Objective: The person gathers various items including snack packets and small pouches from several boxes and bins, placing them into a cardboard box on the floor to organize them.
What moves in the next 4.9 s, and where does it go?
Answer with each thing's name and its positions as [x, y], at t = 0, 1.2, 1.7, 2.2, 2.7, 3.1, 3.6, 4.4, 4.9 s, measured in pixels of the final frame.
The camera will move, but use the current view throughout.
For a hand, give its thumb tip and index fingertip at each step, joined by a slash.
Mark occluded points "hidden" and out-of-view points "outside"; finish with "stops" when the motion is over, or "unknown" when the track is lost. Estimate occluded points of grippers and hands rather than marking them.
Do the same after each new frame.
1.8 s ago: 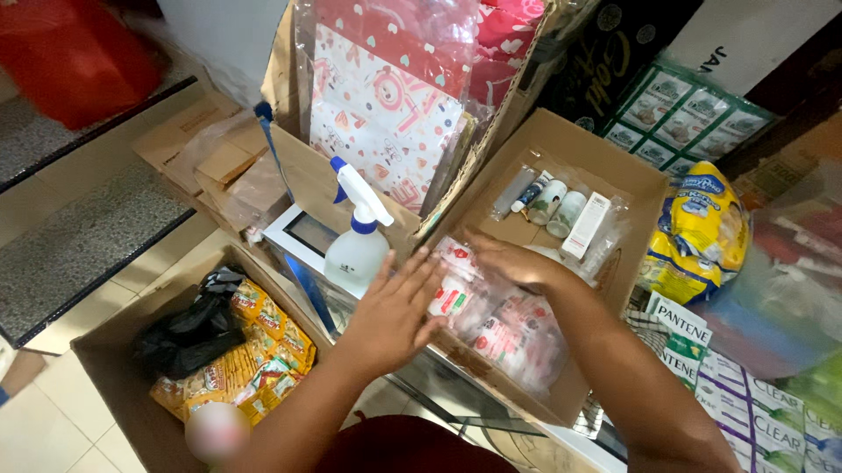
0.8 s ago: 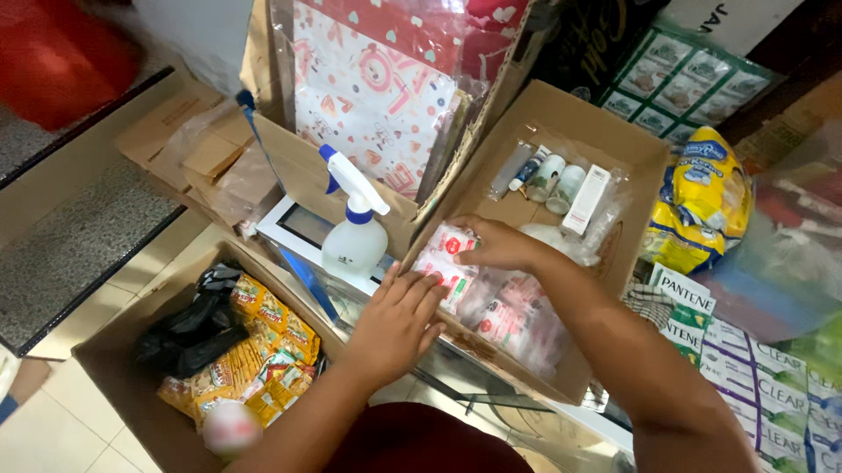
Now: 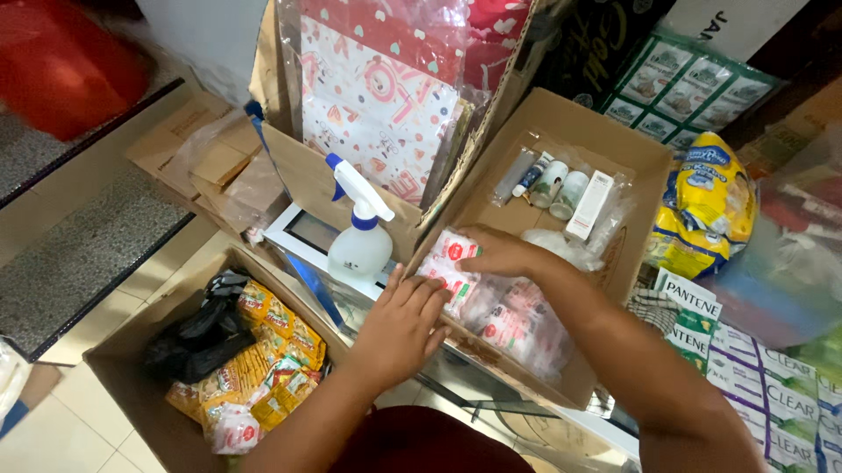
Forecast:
stack of white and red sachets: [455, 251] [461, 251] [479, 242] [489, 323] [491, 324] [497, 324] [492, 326] [539, 324] [539, 324]
left hand: [447, 332]/[446, 291] [446, 335]/[447, 294] [441, 336]/[448, 299] [443, 335]/[453, 293] [443, 335]/[472, 301] [467, 342]/[469, 296] [472, 343]/[466, 312] [299, 328]/[298, 298] [199, 431]/[180, 405]
right hand: [459, 269]/[455, 230] [468, 263]/[465, 243] [484, 254]/[473, 241] [493, 336]/[484, 302] [502, 338]/[491, 290] [512, 339]/[498, 298] [503, 347]/[490, 295] [412, 370]/[399, 328] [314, 370]/[306, 358]

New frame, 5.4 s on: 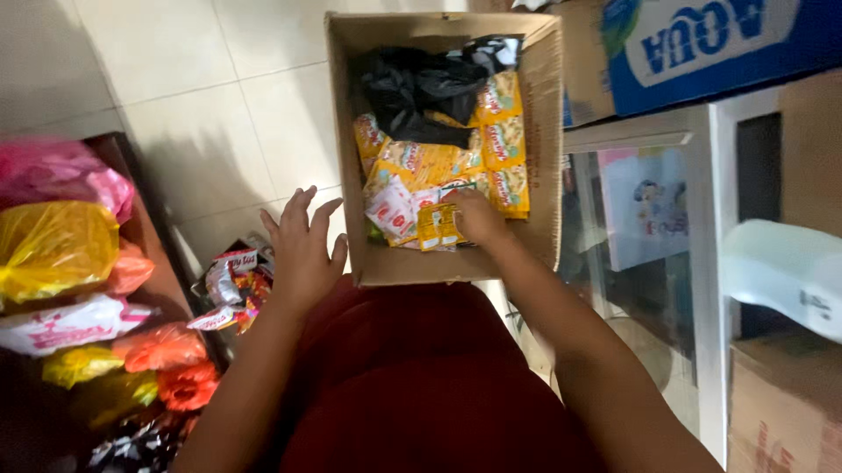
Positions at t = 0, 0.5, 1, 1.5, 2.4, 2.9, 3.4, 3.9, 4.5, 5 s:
bunch of white and red sachets: [392, 210] [389, 201] [395, 213] [450, 261] outside outside outside outside outside outside
left hand: [343, 239]/[335, 199] [326, 241]/[316, 206] [337, 242]/[330, 205] [435, 248]/[434, 201] [759, 447]/[783, 375] outside outside outside outside outside
right hand: [457, 217]/[450, 201] [397, 220]/[404, 175] [403, 221]/[407, 204] [452, 236]/[466, 195] outside outside outside outside outside outside

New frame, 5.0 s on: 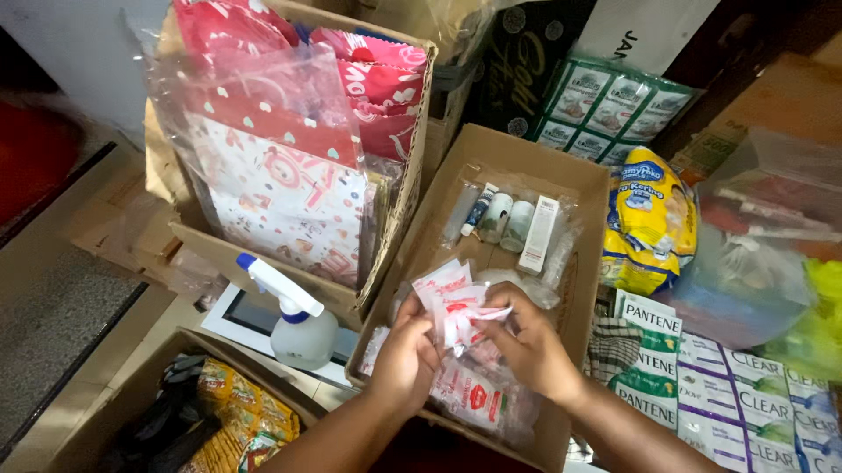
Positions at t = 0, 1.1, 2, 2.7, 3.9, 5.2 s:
bunch of white and red sachets: [457, 306] [465, 292] [459, 397] [470, 401] [475, 409] [472, 396]
left hand: [426, 323]/[437, 287] [450, 307]/[438, 278] [425, 389]/[436, 350] [435, 408]/[459, 362] [464, 431]/[470, 383] [465, 411]/[462, 338]
right hand: [479, 326]/[485, 311] [466, 322]/[486, 255] [463, 420]/[451, 358] [501, 419]/[479, 349] [518, 417]/[517, 393] [486, 434]/[485, 361]

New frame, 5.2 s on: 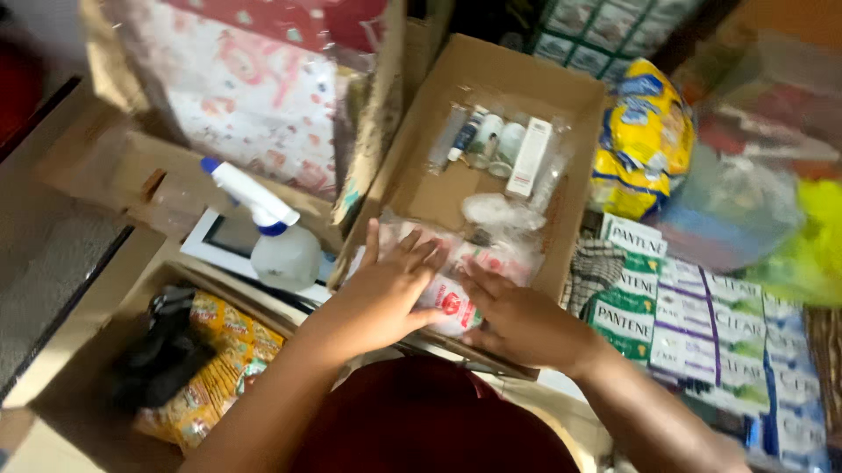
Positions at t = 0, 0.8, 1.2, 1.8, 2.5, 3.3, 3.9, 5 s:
white sachet with red logo: hidden hidden hidden hidden [231, 409] [155, 450] [152, 461] [298, 432]
small bunch of white and red sachets: hidden hidden hidden hidden hidden [241, 418] [162, 411] [292, 441]
left hand: [444, 317]/[441, 247] outside outside [250, 424]/[238, 431] [243, 417]/[244, 415] [140, 459]/[140, 452] outside/[143, 450] [272, 414]/[270, 379]
right hand: [466, 338]/[466, 272] [274, 423]/[208, 400] [211, 371]/[209, 368] [241, 402]/[219, 400] [237, 398]/[235, 389] [266, 403]/[261, 405] [190, 381]/[187, 385] [273, 420]/[250, 439]

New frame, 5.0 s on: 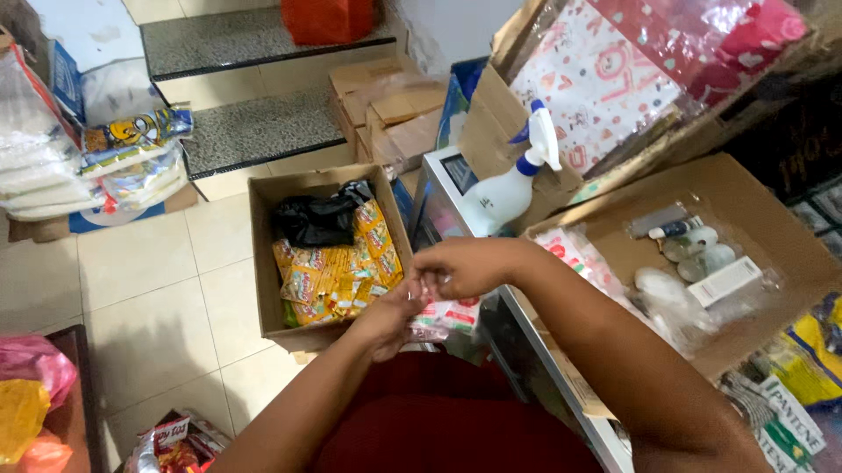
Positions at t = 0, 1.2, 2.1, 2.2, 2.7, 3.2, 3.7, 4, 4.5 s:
white sachet with red logo: [426, 326] [501, 267] [596, 329] [595, 328] [599, 327] [601, 323] [573, 263] [568, 260] [555, 265]
small bunch of white and red sachets: [453, 315] [500, 290] [611, 339] [615, 337] [623, 335] [621, 317] [621, 317] [621, 317] [607, 318]
left hand: [425, 299]/[435, 279] [490, 291]/[502, 266] [554, 323]/[580, 265] [553, 325]/[576, 268] [552, 314]/[570, 263] [539, 302]/[561, 245] [535, 289]/[547, 223] [537, 286]/[555, 223] [559, 316]/[579, 288]
right hand: [445, 296]/[423, 294] [507, 286]/[521, 266] [612, 335]/[620, 313] [603, 336]/[609, 304] [604, 339]/[623, 311] [619, 335]/[612, 323] [584, 268]/[582, 266] [578, 260]/[579, 262] [600, 330]/[612, 318]

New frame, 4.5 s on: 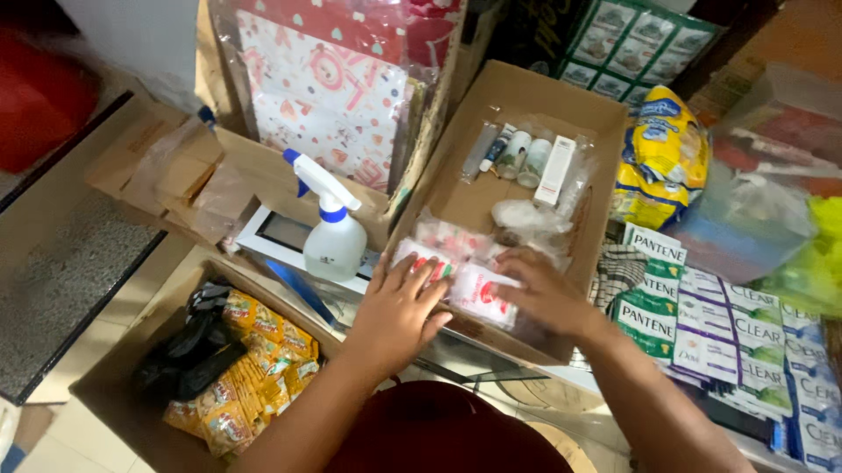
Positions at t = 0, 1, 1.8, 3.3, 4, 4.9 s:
yellow Masako seasoning sachet: hidden hidden hidden [311, 351] [247, 390] [228, 441]
left hand: [449, 316]/[449, 278] [461, 315]/[448, 266] [296, 352]/[274, 311] outside/[202, 462] [250, 411]/[231, 384] [206, 463]/[223, 438]
right hand: [490, 292]/[494, 269] [475, 315]/[468, 271] [464, 340]/[454, 348] [326, 344]/[317, 341] [260, 385]/[254, 378] [324, 361]/[316, 349]

